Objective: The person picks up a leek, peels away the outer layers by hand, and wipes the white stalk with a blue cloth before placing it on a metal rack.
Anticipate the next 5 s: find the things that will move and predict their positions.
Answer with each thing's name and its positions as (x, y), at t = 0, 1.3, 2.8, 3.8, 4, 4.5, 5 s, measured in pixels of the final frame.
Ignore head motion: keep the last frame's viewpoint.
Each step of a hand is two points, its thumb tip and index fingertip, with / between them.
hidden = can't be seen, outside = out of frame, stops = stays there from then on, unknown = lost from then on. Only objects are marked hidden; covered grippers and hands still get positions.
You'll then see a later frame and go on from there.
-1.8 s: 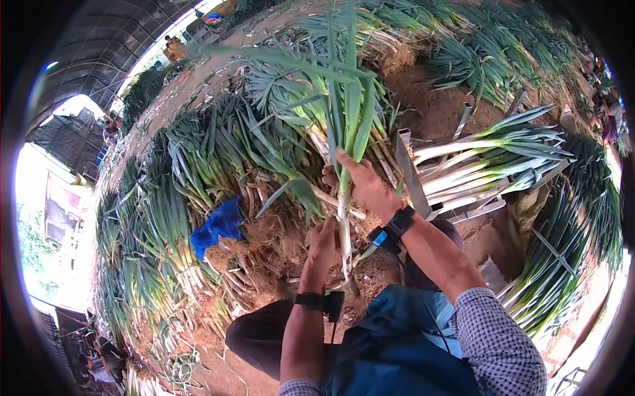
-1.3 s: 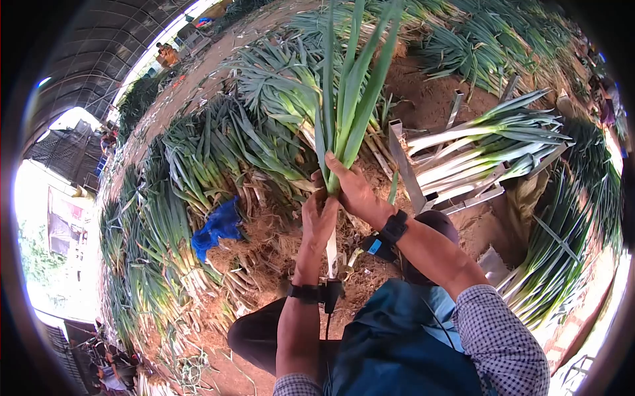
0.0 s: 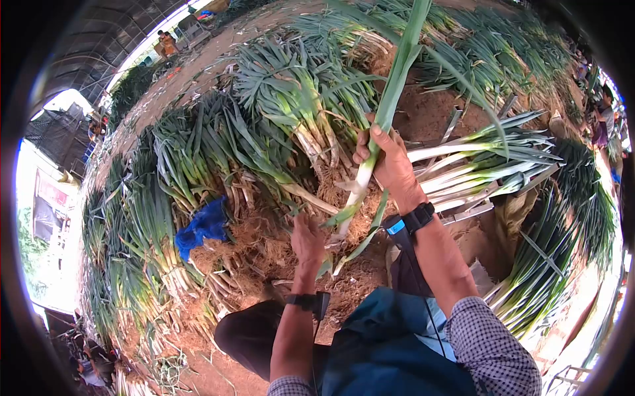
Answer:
leek with long white stalk: (373, 152) (362, 158) (355, 134) (303, 153) (318, 145) (365, 115) (398, 113)
left hand: (313, 214)/(310, 215) (348, 199)/(338, 192) (315, 243)/(306, 233) (292, 270)/(299, 270) (282, 277)/(286, 274) (315, 239)/(284, 213) (336, 227)/(342, 237)
right hand: (374, 128)/(366, 119) (362, 133)/(351, 131) (359, 102)/(347, 118) (291, 144)/(297, 156) (308, 123)/(313, 133) (355, 102)/(352, 114) (390, 101)/(388, 117)

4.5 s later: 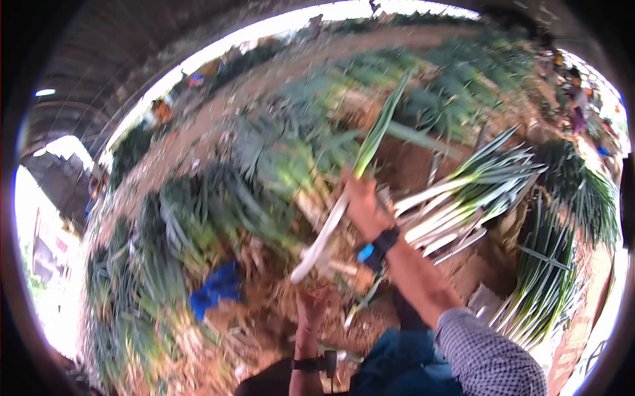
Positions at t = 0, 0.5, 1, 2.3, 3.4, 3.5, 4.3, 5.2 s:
leek with long white stalk: (355, 178) (381, 172) (405, 161) (590, 223) hidden hidden hidden hidden
left hand: (327, 287)/(297, 269) (344, 274)/(350, 282) (325, 349)/(316, 350) (390, 299)/(388, 296) (345, 297)/(337, 288) (334, 298)/(329, 291) (323, 255)/(324, 258) (336, 297)/(343, 285)
right hand: (346, 168)/(345, 179) (374, 163)/(374, 176) (397, 152)/(395, 159) (582, 221)/(582, 225) (543, 270)/(542, 273) (538, 236)/(535, 237) (367, 273)/(366, 268) (314, 235)/(313, 242)

